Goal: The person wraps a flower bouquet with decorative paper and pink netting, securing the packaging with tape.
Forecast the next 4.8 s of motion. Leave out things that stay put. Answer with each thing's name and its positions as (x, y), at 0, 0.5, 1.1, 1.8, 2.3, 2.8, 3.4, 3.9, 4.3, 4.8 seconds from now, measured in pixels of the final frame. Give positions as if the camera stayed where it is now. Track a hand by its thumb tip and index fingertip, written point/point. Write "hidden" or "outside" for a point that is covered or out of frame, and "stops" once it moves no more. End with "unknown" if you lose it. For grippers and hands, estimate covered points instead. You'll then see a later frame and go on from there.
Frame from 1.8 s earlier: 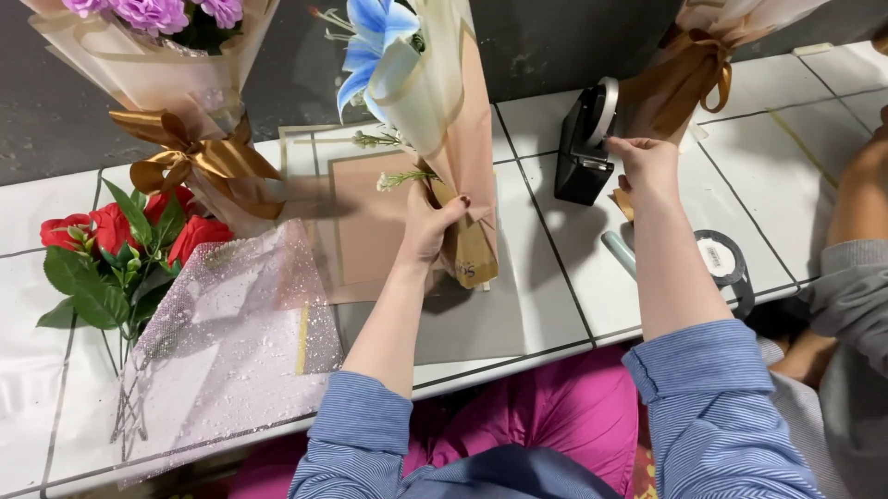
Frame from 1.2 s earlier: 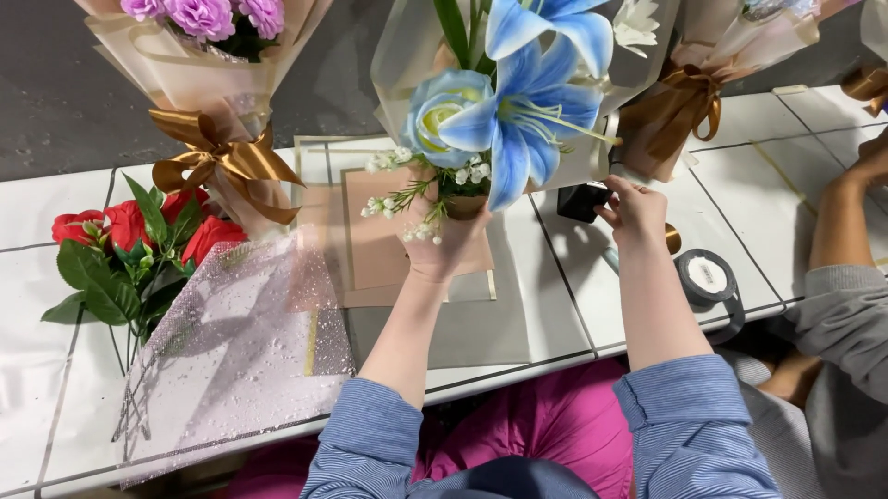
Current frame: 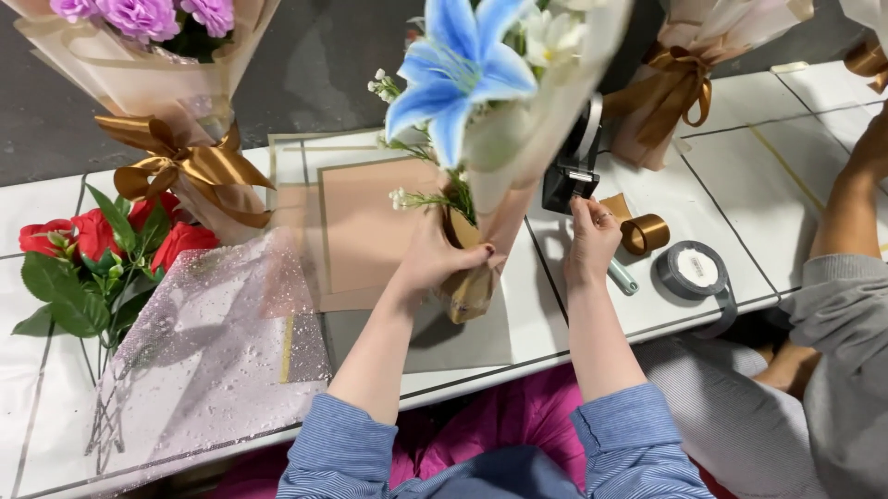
blue lily bouquet in peach paper: (488, 132) (507, 129) (434, 135) (441, 137) (408, 145) (421, 161) (445, 136) stops
left hand: (496, 254)/(464, 192) (492, 227)/(455, 219) (484, 257)/(453, 206) (491, 264)/(467, 219) (465, 256)/(463, 204) (436, 297)/(444, 275) (474, 254)/(454, 233) (479, 236)/(453, 214) (478, 239)/(443, 206) (489, 240)/(452, 202)
right hand: (572, 199)/(575, 204) (578, 202)/(586, 201) (485, 253)/(504, 210) (474, 255)/(505, 210) (460, 266)/(480, 207) (477, 279)/(505, 220) (550, 223)/(548, 212) (584, 180)/(577, 195) (585, 191)/(584, 201) (587, 183)/(585, 192)

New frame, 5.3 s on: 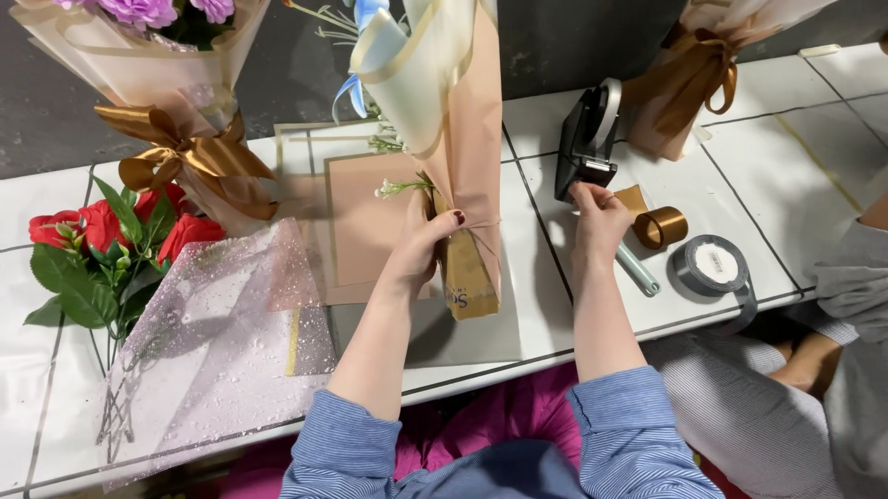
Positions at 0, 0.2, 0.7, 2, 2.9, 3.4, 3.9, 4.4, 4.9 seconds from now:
blue lily bouquet in peach paper: (444, 125) (441, 128) (443, 136) (439, 129) (482, 132) (474, 134) (421, 141) (400, 156) (400, 164)
left hand: (468, 214)/(453, 184) (476, 215)/(454, 184) (481, 211)/(460, 180) (471, 218)/(452, 175) (526, 224)/(493, 197) (513, 219)/(485, 191) (437, 206)/(441, 221) (432, 208)/(433, 218) (391, 257)/(393, 258)
right hand: (571, 185)/(576, 186) (570, 184)/(569, 183) (491, 228)/(487, 227) (535, 220)/(541, 197) (610, 148)/(611, 154) (609, 148)/(623, 161) (574, 183)/(576, 188) (533, 217)/(531, 214) (480, 255)/(480, 250)

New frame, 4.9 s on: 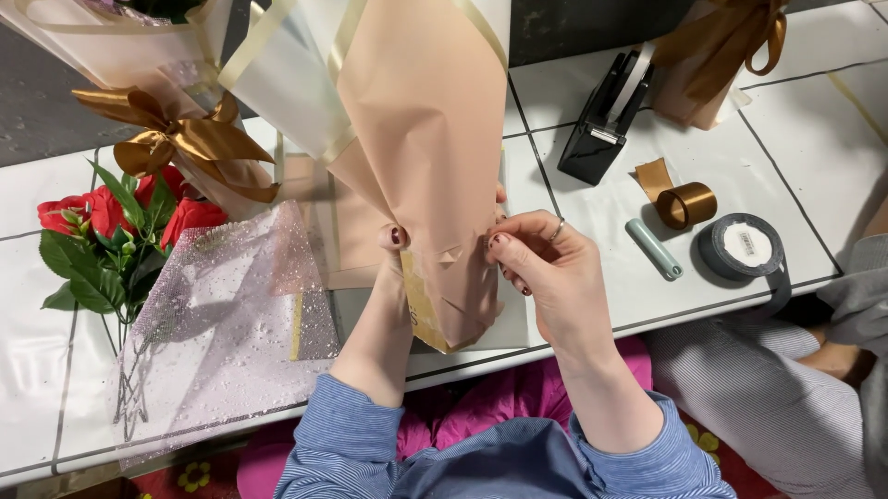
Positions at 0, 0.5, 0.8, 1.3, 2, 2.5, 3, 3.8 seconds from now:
blue lily bouquet in peach paper: (413, 139) (419, 139) (421, 135) (425, 131) (446, 132) (457, 97) (479, 91) (464, 105)
left hand: (405, 238)/(408, 238) (397, 253)/(398, 248) (394, 260)/(394, 252) (386, 264)/(385, 253) (433, 204)/(428, 185) (435, 202)/(429, 178) (471, 216)/(439, 172) (460, 212)/(441, 186)
right hand: (496, 238)/(496, 232) (487, 237)/(502, 227) (487, 237)/(487, 224) (495, 232)/(519, 183) (517, 272)/(527, 204) (509, 252)/(556, 204) (479, 234)/(499, 195) (493, 242)/(469, 211)

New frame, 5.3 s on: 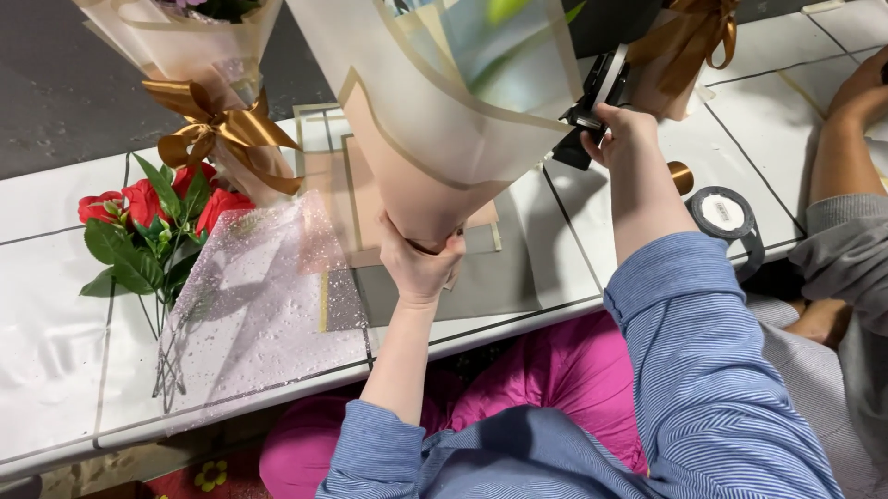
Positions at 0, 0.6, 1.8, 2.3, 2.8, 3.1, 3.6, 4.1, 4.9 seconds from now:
blue lily bouquet in peach paper: (444, 118) (461, 104) (476, 109) (459, 134) (458, 136) (455, 137) (446, 139) (461, 137) (496, 136)
black tape dispenser: (588, 111) (598, 102) (651, 112) stops
left hand: (461, 236)/(396, 201) (476, 221)/(412, 184) (490, 239)/(427, 199) (472, 249)/(405, 210) (474, 250)/(399, 205) (480, 250)/(396, 202) (460, 250)/(413, 196) (461, 235)/(448, 185) (490, 243)/(464, 203)
right hand: (596, 105)/(607, 117) (597, 91)/(618, 113) (543, 225)/(546, 220) (484, 242)/(490, 240) (481, 237)/(490, 241) (480, 240)/(494, 233) (499, 260)/(497, 191) (544, 248)/(543, 190) (556, 216)/(574, 210)

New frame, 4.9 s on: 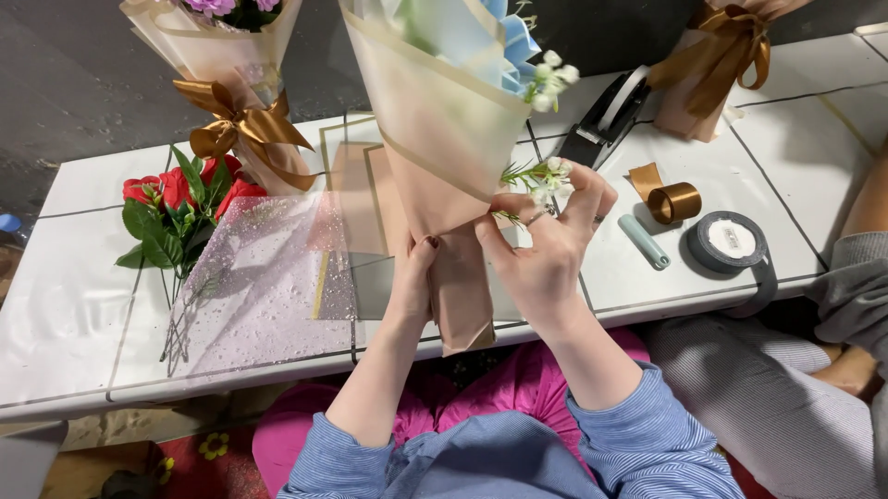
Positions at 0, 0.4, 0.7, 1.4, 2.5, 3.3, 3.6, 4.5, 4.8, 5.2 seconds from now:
blue lily bouquet in peach paper: (447, 139) (466, 133) (414, 114) (446, 107) (452, 130) (452, 120) (444, 121) (437, 122) (417, 108) (464, 103)
left hand: (442, 235)/(433, 201) (454, 242)/(425, 192) (425, 219)/(381, 171) (459, 229)/(407, 197) (461, 241)/(404, 206) (453, 230)/(392, 185) (450, 227)/(392, 184) (443, 232)/(388, 184) (430, 252)/(402, 174) (405, 274)/(426, 181)
right hand: (487, 211)/(498, 206) (529, 184)/(535, 186) (657, 152)/(661, 151) (620, 121)/(621, 129) (596, 156)/(602, 166) (426, 234)/(426, 234) (429, 226)/(444, 235) (431, 228)/(470, 199) (452, 293)/(451, 202) (424, 321)/(475, 213)

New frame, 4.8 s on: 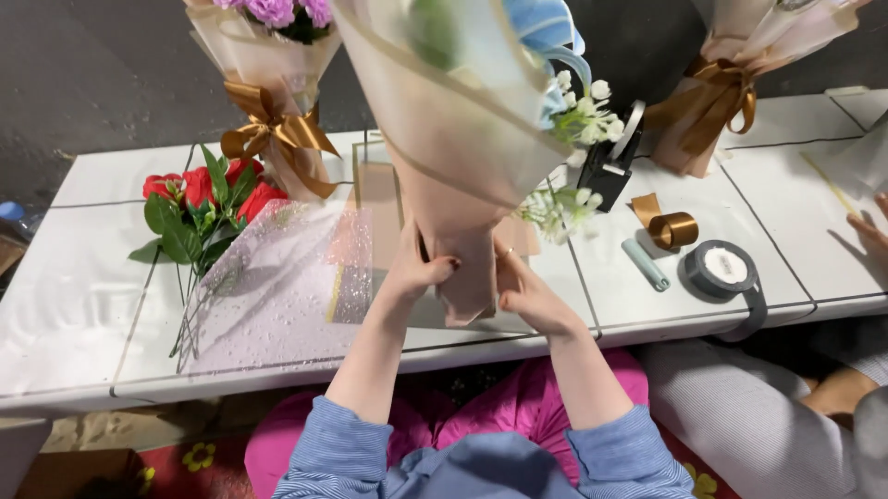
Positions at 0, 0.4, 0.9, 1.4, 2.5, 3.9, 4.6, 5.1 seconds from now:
blue lily bouquet in peach paper: (465, 132) (514, 131) (481, 114) (463, 127) (508, 145) (453, 141) (444, 149) (445, 150)
left hand: (464, 263)/(442, 190) (448, 280)/(467, 197) (489, 248)/(441, 166) (471, 248)/(460, 219) (522, 243)/(478, 208) (462, 254)/(399, 221) stops
right hand: (489, 301)/(484, 219) (465, 325)/(515, 229) (479, 293)/(540, 227) (529, 245)/(542, 213) (532, 277)/(526, 225) (626, 161)/(626, 171) (620, 174)/(623, 185) (593, 197)/(599, 207)

